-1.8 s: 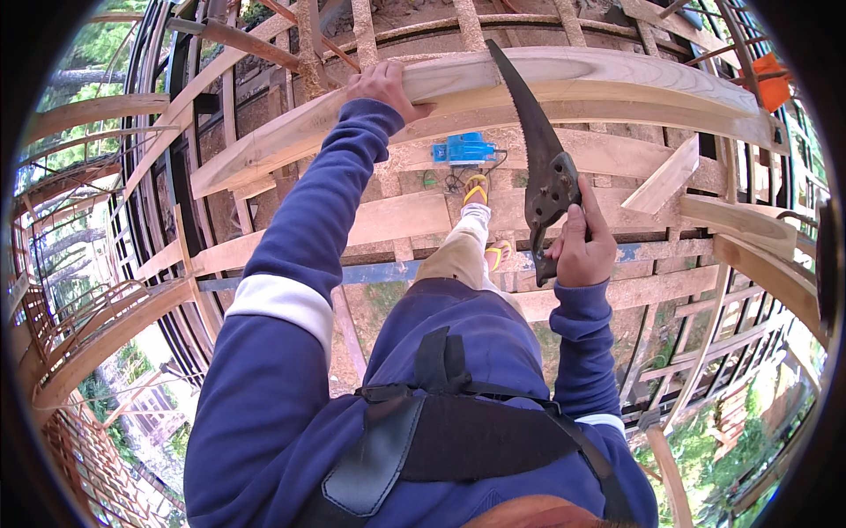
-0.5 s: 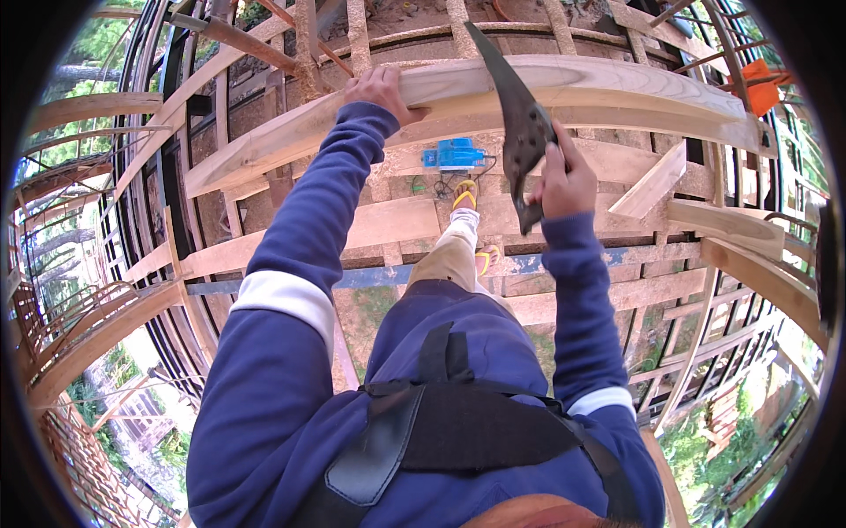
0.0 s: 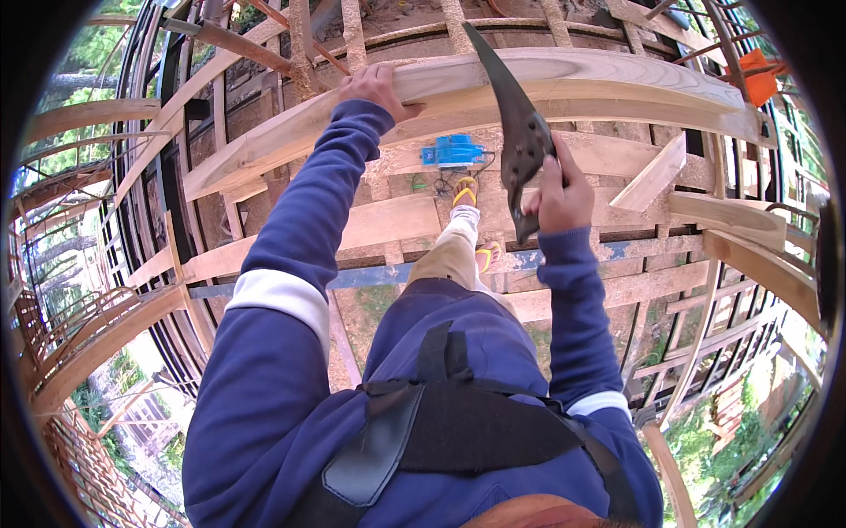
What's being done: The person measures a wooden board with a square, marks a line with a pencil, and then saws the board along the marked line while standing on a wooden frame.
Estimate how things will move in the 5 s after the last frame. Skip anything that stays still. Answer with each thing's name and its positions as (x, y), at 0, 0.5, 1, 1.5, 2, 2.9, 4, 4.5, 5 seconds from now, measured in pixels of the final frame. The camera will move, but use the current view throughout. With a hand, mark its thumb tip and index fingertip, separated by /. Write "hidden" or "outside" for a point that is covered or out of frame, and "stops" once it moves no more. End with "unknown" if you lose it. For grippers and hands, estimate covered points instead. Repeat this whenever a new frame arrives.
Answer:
hand saw with dark handle: (520, 116) (518, 121) (518, 136) (526, 131) (511, 120) (521, 158) (516, 126) (517, 112) (512, 102)
right hand: (548, 161)/(549, 136) (544, 167)/(547, 141) (546, 186)/(547, 160) (548, 176)/(553, 151) (532, 174)/(540, 150) (540, 213)/(546, 186) (536, 179)/(544, 152) (540, 159)/(547, 133) (534, 145)/(539, 123)

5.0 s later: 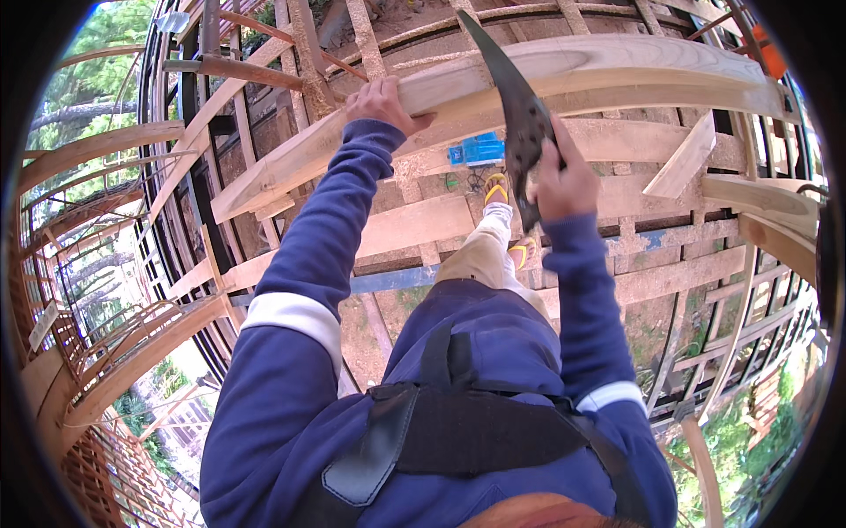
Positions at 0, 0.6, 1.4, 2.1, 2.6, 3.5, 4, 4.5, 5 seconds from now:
hand saw with dark handle: (520, 103) (507, 67) (545, 94) (527, 90) (516, 92) (523, 168) (522, 138) (512, 130) (513, 121)
long pale wooden board: (473, 77) (468, 80) (450, 80) (457, 86) (475, 80) (464, 92) (465, 82) (460, 86) (457, 87)
left hand: (427, 114)/(396, 81) (428, 110)/(398, 76) (417, 107)/(402, 83) (434, 116)/(407, 76) (445, 105)/(406, 75) (438, 106)/(401, 80) (439, 104)/(401, 77) (443, 98)/(398, 76) (439, 95)/(394, 71)
right hand: (547, 146)/(551, 121) (544, 106)/(543, 77) (561, 131)/(576, 98) (559, 128)/(568, 106) (545, 123)/(551, 99) (549, 218)/(560, 189) (543, 189)/(552, 159) (524, 176)/(533, 150) (535, 165)/(548, 134)

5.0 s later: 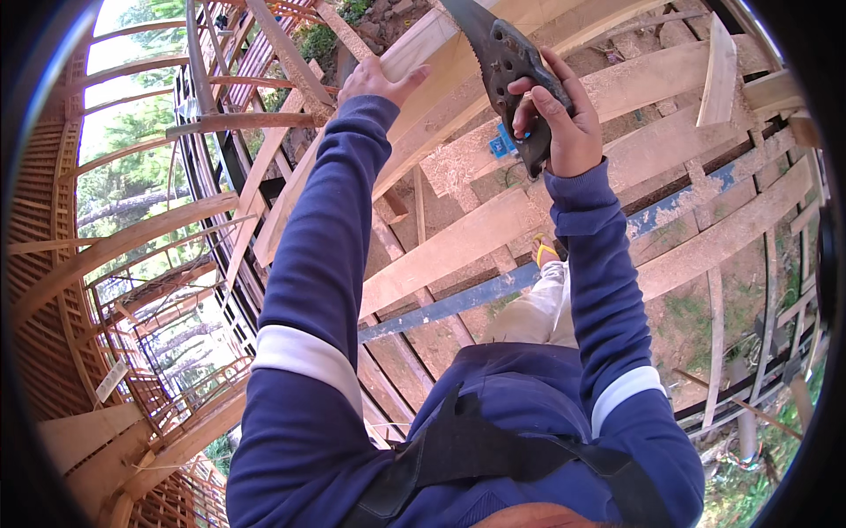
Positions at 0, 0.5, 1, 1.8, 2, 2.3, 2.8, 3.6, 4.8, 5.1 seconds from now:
hand saw with dark handle: (492, 46) (525, 141) (515, 111) (488, 34) (496, 59) (485, 32) (487, 36) (536, 129) (539, 103) (465, 12)
long pale wooden board: (443, 55) (439, 50) (443, 43) (450, 39) (447, 43) (447, 42) (445, 44) (436, 60) (454, 40) (451, 38)
right hand: (539, 81)/(544, 50) (548, 206)/(549, 192) (541, 173)/(540, 156) (521, 84)/(519, 87) (528, 120)/(527, 114) (504, 78)/(504, 76) (507, 82)/(509, 73) (572, 191)/(559, 167) (594, 156)/(574, 154) (516, 31)/(509, 52)

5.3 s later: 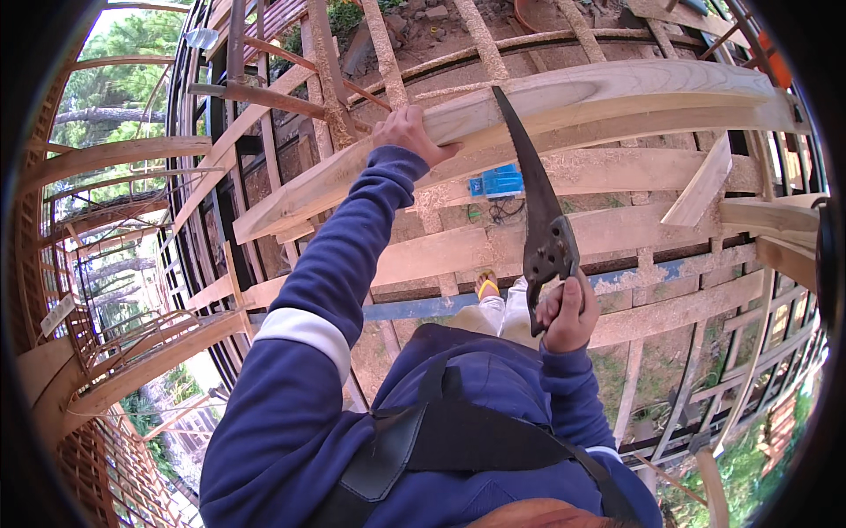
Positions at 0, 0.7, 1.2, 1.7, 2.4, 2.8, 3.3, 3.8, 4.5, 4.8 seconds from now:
hand saw with dark handle: (543, 211) (522, 115) (526, 114) (524, 115) (537, 191) (528, 156) (523, 138) (532, 175) (547, 195) (539, 183)
right hand: (573, 263)/(555, 274) (557, 150)/(546, 175) (557, 145)/(543, 169) (559, 144)/(549, 172) (569, 242)/(554, 262) (559, 193)/(541, 199) (555, 170)/(546, 199) (564, 219)/(551, 241) (580, 252)/(560, 256) (573, 230)/(558, 248)

